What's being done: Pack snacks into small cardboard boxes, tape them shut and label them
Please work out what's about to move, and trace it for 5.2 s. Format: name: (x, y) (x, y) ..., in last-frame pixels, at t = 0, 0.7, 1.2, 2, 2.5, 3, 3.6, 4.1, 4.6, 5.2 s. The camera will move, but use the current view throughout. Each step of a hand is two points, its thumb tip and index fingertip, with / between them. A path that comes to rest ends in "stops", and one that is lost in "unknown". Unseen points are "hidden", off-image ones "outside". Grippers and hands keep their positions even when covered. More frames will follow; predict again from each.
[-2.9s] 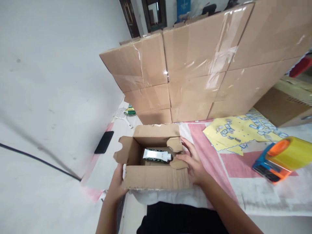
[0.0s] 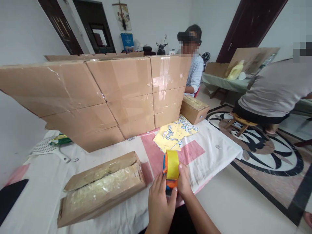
orange and blue tape dispenser with yellow roll: (171, 170) (169, 170) (168, 173) (167, 174) (167, 172) (171, 168) (173, 204) (188, 152) (189, 143) (189, 143)
strip of clear tape: hidden hidden hidden (168, 202) (173, 205) (169, 204) (146, 206) (140, 217) (135, 214) (118, 218)
left hand: (172, 188)/(166, 173) (169, 189)/(170, 199) (170, 193)/(171, 206) (169, 211)/(170, 223) (172, 212)/(173, 223) (167, 205)/(169, 215) (147, 205)/(150, 214) (140, 206)/(140, 204) (132, 205)/(130, 201) (105, 222)/(95, 209)
right hand: (179, 163)/(169, 167) (170, 164)/(167, 168) (165, 165)/(165, 166) (167, 163)/(167, 165) (167, 166)/(163, 164) (176, 159)/(168, 167) (179, 169)/(184, 204) (195, 141)/(189, 142) (197, 141)/(198, 140) (128, 201)/(125, 213)

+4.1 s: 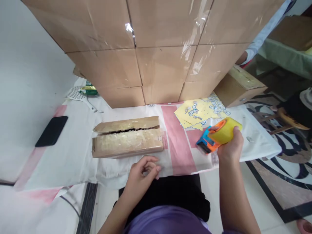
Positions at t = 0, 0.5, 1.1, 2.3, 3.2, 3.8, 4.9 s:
orange and blue tape dispenser with yellow roll: (219, 135) (221, 126) stops
strip of clear tape: (157, 173) (153, 169) (143, 170) (145, 127) hidden hidden hidden
left hand: (158, 165)/(157, 164) (152, 163)/(149, 159) (128, 167)/(121, 155) (132, 156)/(132, 141) (151, 162)/(156, 159) (154, 161)/(156, 158) (153, 160)/(156, 157)
right hand: (236, 126)/(224, 124) (234, 127)/(235, 126) (157, 162)/(154, 171) (153, 106)/(159, 97) (223, 102)/(220, 102) (218, 111)/(216, 109) (216, 108)/(216, 109)

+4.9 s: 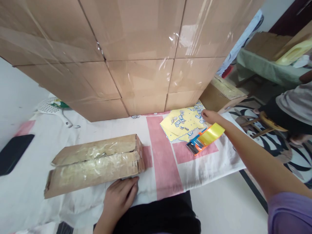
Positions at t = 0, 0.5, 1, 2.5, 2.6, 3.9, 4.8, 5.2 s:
small blue-edged white label: hidden hidden hidden hidden hidden (210, 110) (125, 200) (118, 211)
left hand: (134, 184)/(138, 179) (135, 184)/(138, 180) (134, 185)/(138, 180) (134, 185)/(138, 181) (134, 185)/(138, 182) (140, 196)/(148, 195) (118, 207)/(118, 203) (108, 216)/(114, 213)
right hand: (202, 116)/(202, 117) (201, 116)/(201, 116) (203, 117)/(202, 117) (203, 116)/(204, 116) (203, 115)/(205, 116) (207, 110)/(208, 112) (126, 191)/(137, 184) (121, 206)/(118, 203)

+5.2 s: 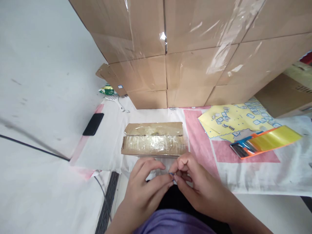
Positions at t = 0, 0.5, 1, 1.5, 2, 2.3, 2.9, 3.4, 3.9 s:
small blue-edged white label: (174, 177) (166, 175) (174, 174) (265, 179) (235, 166) (217, 162) (183, 140) stops
left hand: (165, 179)/(172, 178) (160, 183)/(161, 186) (160, 194)/(165, 199) (219, 127)/(222, 120) (215, 126)/(217, 130) (214, 167)/(213, 168) (122, 144)/(118, 136) (123, 145)/(124, 142) (123, 146)/(123, 143)
right hand: (176, 175)/(174, 172) (173, 171)/(171, 171) (177, 171)/(180, 169) (267, 179)/(285, 188) (238, 165)/(248, 166) (221, 163)/(224, 158) (186, 141)/(184, 139) (186, 142)/(182, 140) (185, 143)/(180, 140)

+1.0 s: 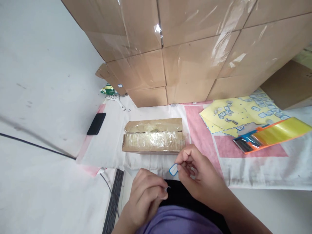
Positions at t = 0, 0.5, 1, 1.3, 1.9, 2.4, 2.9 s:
small blue-edged white label: (174, 170) (269, 173) (237, 161) (218, 157) (184, 136) stops
left hand: (160, 189)/(164, 194) (221, 122)/(225, 114) (217, 121)/(219, 125) (215, 162)/(215, 163) (122, 142)/(119, 134) (124, 143)/(125, 140) (124, 143)/(124, 141)
right hand: (177, 167)/(180, 165) (271, 173)/(291, 183) (240, 160)/(251, 161) (223, 158)/(225, 153) (187, 137)/(185, 135) (187, 138)/(182, 136) (185, 139)/(181, 136)

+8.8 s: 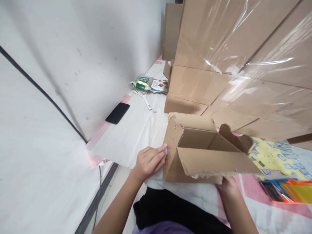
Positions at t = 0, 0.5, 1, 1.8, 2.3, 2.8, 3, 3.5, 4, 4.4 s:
small open cardboard box: hidden hidden (191, 141) (194, 143) (194, 143) (190, 148) (187, 150) (223, 157) (223, 157) (197, 149)
small used white label: (166, 151) (158, 150) (152, 161) (241, 149) hidden hidden hidden hidden hidden hidden
green and silver snack bag: (142, 83) (142, 83) (142, 83) (142, 83) (142, 83) (144, 80) (148, 77) (227, 115) (235, 110) (191, 137)
left hand: (163, 157)/(168, 154) (155, 147)/(157, 149) (150, 160)/(150, 163) (164, 194)/(164, 196) (128, 135)/(131, 136) (155, 89)/(153, 86) (151, 75)/(148, 73) unknown

